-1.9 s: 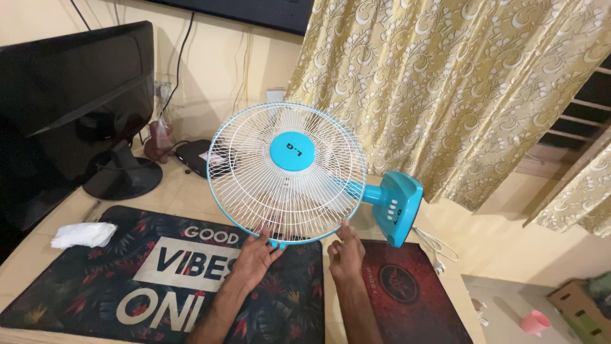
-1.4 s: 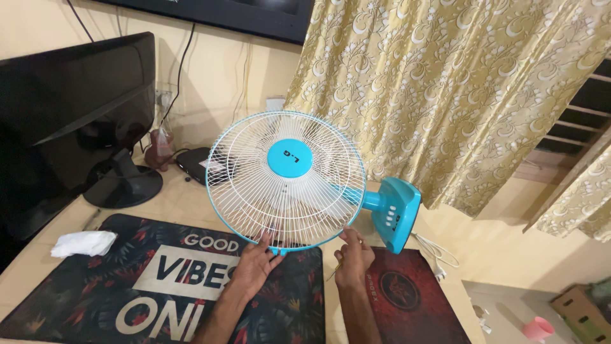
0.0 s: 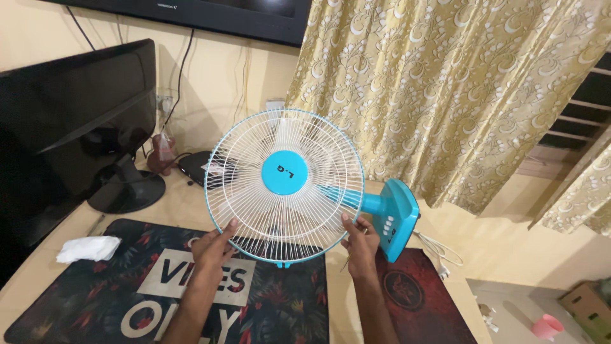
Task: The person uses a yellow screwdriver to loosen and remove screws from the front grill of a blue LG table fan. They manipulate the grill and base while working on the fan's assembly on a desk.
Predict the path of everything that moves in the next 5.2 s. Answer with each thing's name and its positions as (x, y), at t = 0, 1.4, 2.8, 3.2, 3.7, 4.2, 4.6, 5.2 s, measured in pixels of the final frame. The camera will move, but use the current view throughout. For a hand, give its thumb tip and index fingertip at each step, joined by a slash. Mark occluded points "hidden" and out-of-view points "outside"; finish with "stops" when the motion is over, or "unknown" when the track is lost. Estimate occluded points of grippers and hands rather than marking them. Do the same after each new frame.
blue plastic grill rim ring: (284, 186) (291, 176) (286, 212) stops
yellow screwdriver: (349, 255) hidden (323, 275) (327, 274) (329, 255) (322, 250) (326, 253) (328, 250)
left hand: (234, 224)/(235, 228) (242, 219)/(227, 224) (290, 240)/(296, 244) (293, 245)/(300, 243) (279, 242)/(285, 243) (272, 242)/(284, 243) (281, 247)/(293, 248) (284, 247)/(295, 248)
right hand: (346, 218)/(354, 217) (365, 222)/(364, 223) (338, 254)/(334, 242) (341, 245)/(339, 242) (354, 253)/(357, 245) (339, 253)/(345, 246) (344, 254)/(349, 246) (347, 247)/(345, 238)

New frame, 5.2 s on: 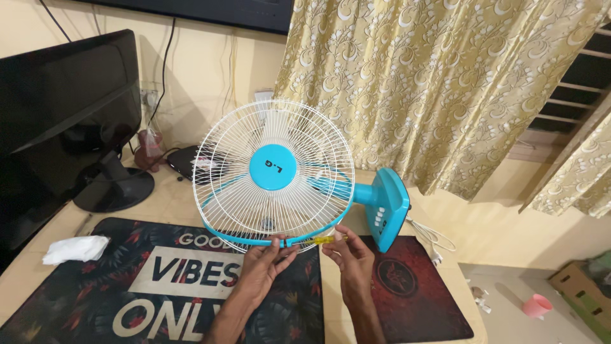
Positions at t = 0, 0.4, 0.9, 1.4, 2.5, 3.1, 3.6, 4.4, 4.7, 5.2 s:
yellow screwdriver: (319, 241) (316, 242) (325, 241) (324, 271) (319, 270) (320, 271) (320, 276) (320, 248) stops
left hand: (275, 240)/(286, 241) (276, 239)/(283, 235) (278, 242)/(286, 238) (272, 236)/(289, 238) (284, 246)/(296, 246) (293, 251)/(298, 244) (289, 249)/(294, 241) stops
right hand: (338, 238)/(336, 229) (332, 244)/(334, 228) (352, 244)/(354, 230) (316, 231)/(313, 238) (304, 244)/(306, 234) (303, 247)/(317, 233) (323, 252)/(320, 243) (345, 246)/(338, 239) stops

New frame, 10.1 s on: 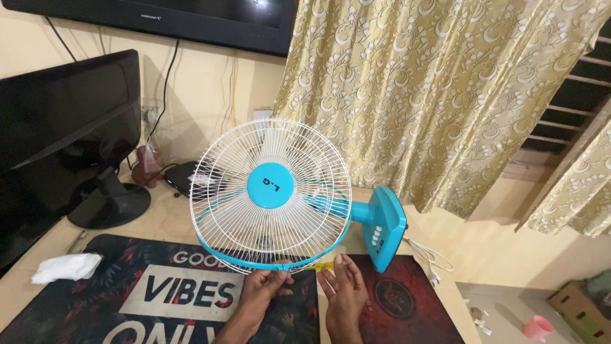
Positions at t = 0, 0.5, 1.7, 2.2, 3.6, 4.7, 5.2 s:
yellow screwdriver: (319, 266) (321, 269) (320, 271) (320, 271) (315, 291) stops
right hand: (339, 264)/(342, 260) (335, 265)/(340, 262) (341, 262)/(339, 259) (335, 262)/(338, 263) (296, 271)/(292, 275) (297, 270)/(298, 277) (298, 269)/(305, 266)

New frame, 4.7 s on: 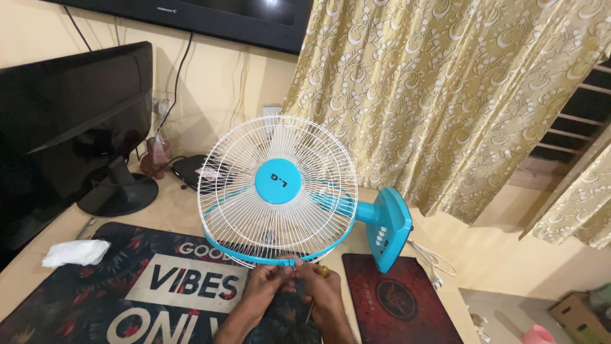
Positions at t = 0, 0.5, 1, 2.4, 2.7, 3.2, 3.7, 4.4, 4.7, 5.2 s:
yellow screwdriver: (317, 290) (319, 289) (320, 289) (323, 288) (323, 288) (323, 285) (318, 280) (316, 264) (315, 270) (315, 271)
left hand: (290, 268)/(297, 261) (290, 267)/(298, 260) (277, 255)/(294, 265) (284, 261)/(297, 263) (284, 262)/(299, 264) (284, 262)/(300, 256) (286, 263)/(300, 267) (281, 268)/(281, 270) (279, 269)/(275, 266) (280, 270)/(278, 265)
right hand: (301, 265)/(301, 272) (302, 264)/(308, 262) (303, 266)/(308, 263) (305, 263)/(316, 258) (308, 263)/(317, 259) (304, 263)/(302, 262) (296, 268)/(301, 261) (306, 264)/(305, 252) (299, 272)/(294, 257) (299, 269)/(293, 258)

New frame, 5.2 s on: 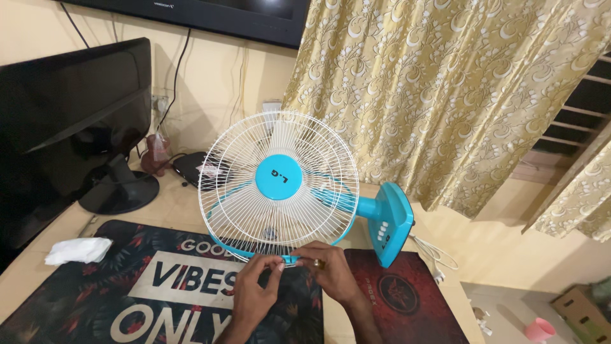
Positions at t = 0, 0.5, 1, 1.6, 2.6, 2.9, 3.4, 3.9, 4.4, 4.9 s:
left hand: (281, 265)/(278, 260) (280, 261)/(273, 263) (283, 263)/(276, 263) (281, 267)/(283, 256) (282, 265)/(281, 253) (283, 264)/(280, 253) (285, 260)/(274, 252) (284, 255)/(273, 245) stops

